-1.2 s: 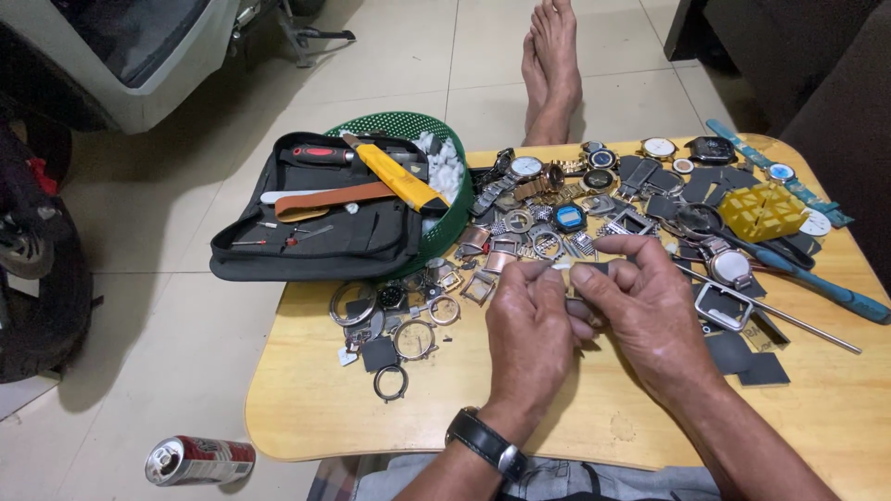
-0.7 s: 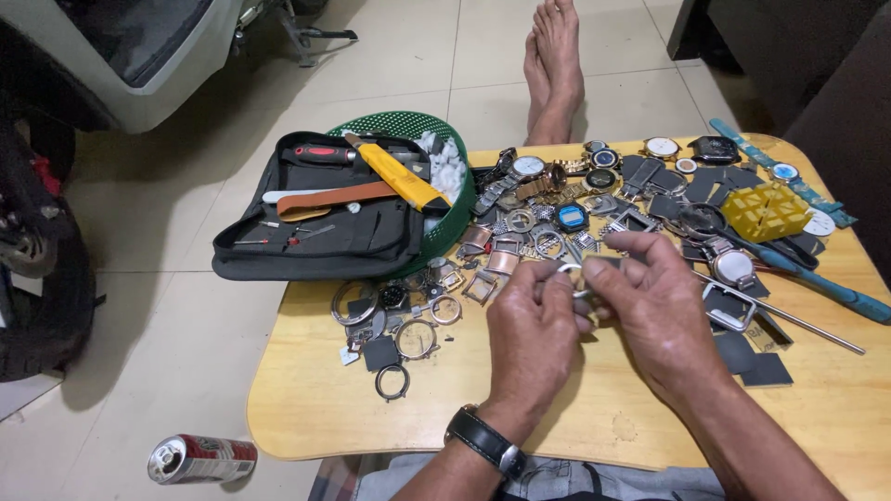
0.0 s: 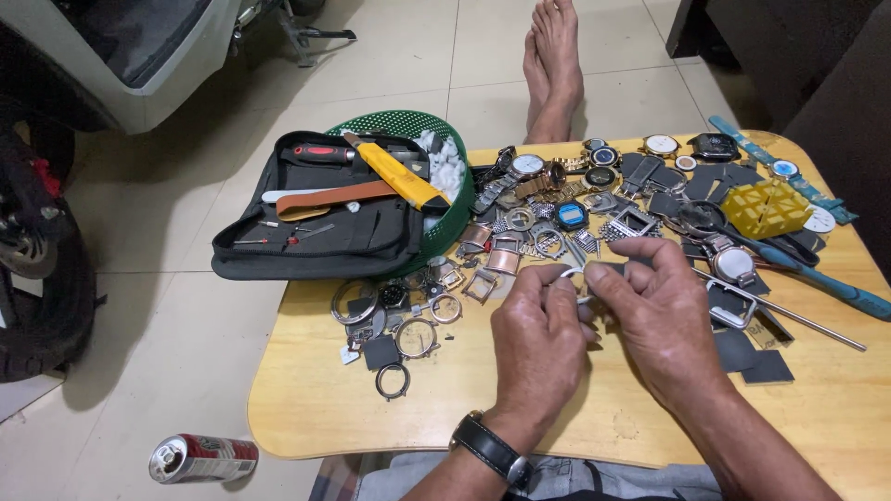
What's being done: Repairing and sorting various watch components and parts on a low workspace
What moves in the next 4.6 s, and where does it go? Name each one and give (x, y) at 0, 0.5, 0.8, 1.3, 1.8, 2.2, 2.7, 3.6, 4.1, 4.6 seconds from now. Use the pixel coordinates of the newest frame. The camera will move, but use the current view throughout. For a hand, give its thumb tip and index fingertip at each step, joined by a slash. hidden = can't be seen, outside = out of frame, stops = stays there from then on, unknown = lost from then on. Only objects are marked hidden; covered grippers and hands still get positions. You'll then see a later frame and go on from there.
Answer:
left hand: (570, 288)/(573, 274) (561, 286)/(565, 279) (564, 291)/(563, 265) (567, 287)/(566, 283) (572, 287)/(574, 285) (582, 296)/(588, 286) (562, 286)/(567, 267) (561, 284)/(566, 270) (572, 294)/(577, 284) (562, 285)/(565, 267)
right hand: (596, 278)/(613, 248) (591, 291)/(608, 252) (587, 294)/(608, 256) (595, 279)/(607, 256) (601, 282)/(614, 250) (607, 270)/(623, 252) (593, 289)/(595, 269) (590, 286)/(600, 250) stops

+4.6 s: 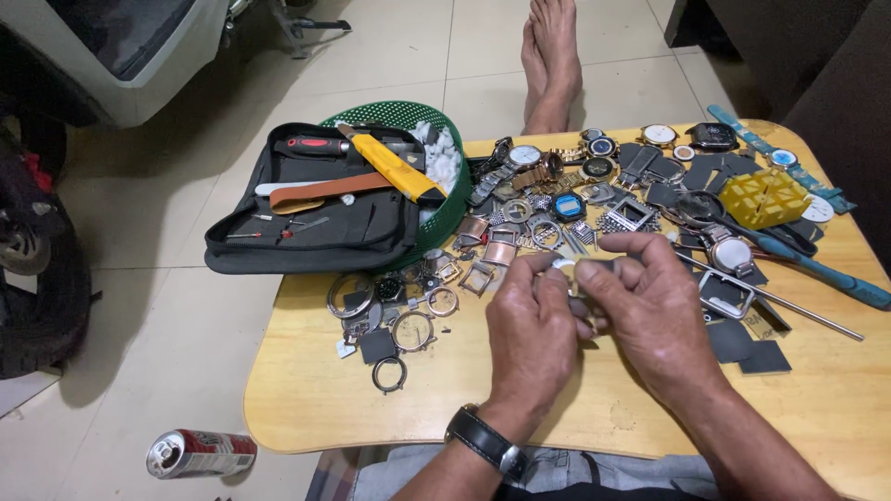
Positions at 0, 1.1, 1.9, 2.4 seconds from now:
left hand: (560, 276)/(564, 258) (562, 278)/(563, 261) (571, 281)/(572, 271) (570, 285)/(577, 270)

